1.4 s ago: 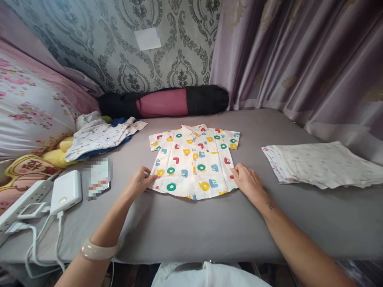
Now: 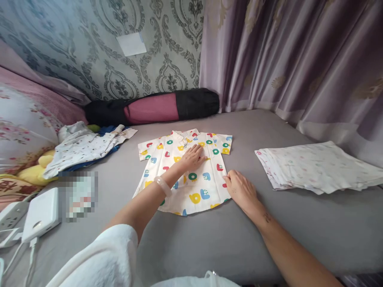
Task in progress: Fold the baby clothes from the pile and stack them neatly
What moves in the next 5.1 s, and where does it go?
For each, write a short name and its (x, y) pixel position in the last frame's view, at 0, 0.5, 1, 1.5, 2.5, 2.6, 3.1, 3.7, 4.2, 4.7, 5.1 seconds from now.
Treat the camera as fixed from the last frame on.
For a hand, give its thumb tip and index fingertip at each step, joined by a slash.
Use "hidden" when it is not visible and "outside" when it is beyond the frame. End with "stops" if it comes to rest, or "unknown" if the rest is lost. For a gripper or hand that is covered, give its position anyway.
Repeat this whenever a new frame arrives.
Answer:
cream baby shirt with colorful letters: (186, 170) (185, 171) (185, 171) (184, 171) (184, 169) (183, 169) (178, 171) stops
left hand: (206, 157)/(204, 149) (207, 140)/(203, 137) (208, 137)/(205, 136) (236, 145)/(229, 142) (200, 131)/(199, 132) (197, 133)/(195, 134) (187, 140)/(187, 143) (189, 148)/(188, 139) (189, 149)/(188, 138) (191, 152)/(193, 136) (187, 148)/(186, 137)
right hand: (227, 177)/(228, 181) (228, 176)/(228, 179) (227, 176)/(226, 176) (228, 178)/(228, 176) (220, 185)/(217, 165) (219, 187)/(215, 166) (215, 197)/(205, 192) (197, 156)/(198, 148) (199, 142)/(201, 136) (207, 134)/(206, 133) (197, 136)/(198, 131)

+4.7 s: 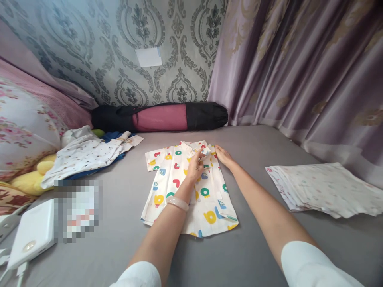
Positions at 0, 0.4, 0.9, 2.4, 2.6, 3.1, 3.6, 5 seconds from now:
left hand: (201, 165)/(204, 149) (198, 161)/(197, 150) (193, 162)/(190, 153) (183, 207)/(168, 186) (182, 206)/(168, 187) (166, 197)/(162, 189) (152, 195)/(151, 196) (165, 190)/(168, 193)
right hand: (217, 147)/(214, 145) (207, 149)/(208, 144) (199, 153)/(205, 147) (193, 150)/(198, 145) (197, 156)/(201, 149) (198, 161)/(201, 154) (153, 161)/(153, 161) (187, 154)/(183, 151)

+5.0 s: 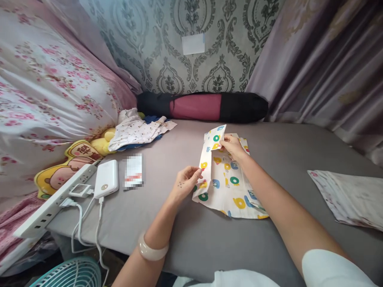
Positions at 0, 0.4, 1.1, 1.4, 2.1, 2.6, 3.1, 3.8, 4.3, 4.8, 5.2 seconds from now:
left hand: (204, 169)/(203, 174) (205, 177)/(207, 175) (206, 185)/(209, 180) (206, 184)/(209, 180) (208, 186)/(211, 182) (208, 186)/(211, 182) (209, 187)/(212, 183) (215, 192)/(213, 183) (212, 187)/(212, 180) (219, 198)/(217, 181) (198, 180)/(194, 174)
right hand: (220, 143)/(216, 140) (223, 145)/(224, 147) (221, 150)/(215, 144) (220, 152)/(212, 148) (202, 142)/(205, 136) (207, 138)/(211, 133) (210, 139)/(213, 135) (215, 144)/(221, 139) (221, 151)/(222, 145) (233, 183)/(236, 170) (263, 187)/(263, 181)

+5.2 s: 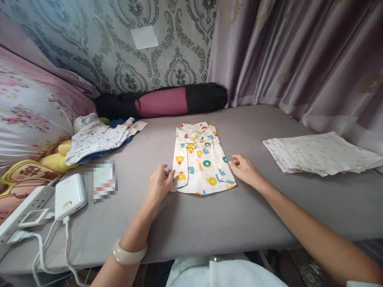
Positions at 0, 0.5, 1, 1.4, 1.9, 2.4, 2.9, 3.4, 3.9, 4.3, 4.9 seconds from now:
cream baby shirt with colorful letters: (201, 157) (203, 158) (199, 150) (199, 149) (200, 148) (200, 148) (200, 146) (199, 145) (201, 156) (202, 156) (200, 147)
left hand: (173, 170)/(170, 166) (182, 178)/(181, 178) (177, 162)/(175, 159) (195, 167)/(198, 158) (200, 169)/(196, 158) (193, 168)/(188, 157) (198, 171)/(198, 170) (187, 169)/(194, 162) (169, 184)/(185, 171) (176, 164)/(178, 162) (177, 141)/(179, 144)
right hand: (230, 162)/(231, 157) (228, 173)/(225, 176) (231, 156)/(225, 155) (206, 170)/(200, 159) (201, 171)/(196, 161) (211, 165)/(207, 155) (204, 174)/(198, 165) (227, 163)/(212, 155) (240, 175)/(218, 167) (230, 161)/(225, 159) (218, 137)/(218, 141)

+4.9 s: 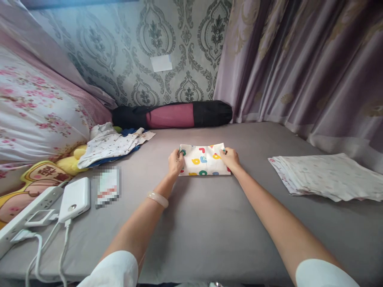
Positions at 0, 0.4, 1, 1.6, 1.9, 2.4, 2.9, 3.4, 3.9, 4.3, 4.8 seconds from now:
left hand: (181, 153)/(183, 156) (182, 154)/(182, 157) (185, 153)/(181, 150) (199, 160)/(195, 154) (200, 155)/(196, 153) (199, 157)/(198, 152) (195, 156)/(190, 150) (190, 155)/(183, 151) (195, 160)/(188, 154) (174, 148)/(180, 152) (166, 149)/(173, 150)
right hand: (221, 151)/(222, 155) (222, 152)/(222, 155) (222, 151)/(222, 149) (202, 159)/(200, 153) (203, 157)/(201, 151) (204, 157)/(202, 151) (209, 156)/(210, 149) (215, 155)/(218, 150) (215, 157)/(220, 151) (198, 163)/(201, 154) (189, 159)/(194, 153)

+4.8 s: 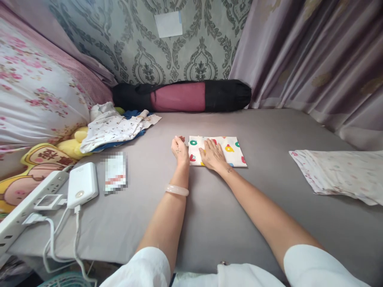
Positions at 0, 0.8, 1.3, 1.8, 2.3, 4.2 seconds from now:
left hand: (176, 136)/(183, 137) (171, 137)/(178, 136) (175, 136)/(181, 136) (194, 144)/(195, 138) (199, 148)/(200, 141) (203, 131)/(205, 132)
right hand: (200, 149)/(205, 141) (190, 146)/(193, 138) (189, 144)/(191, 138) (202, 143)/(204, 138) (209, 147)/(211, 140) (239, 133)/(235, 133)

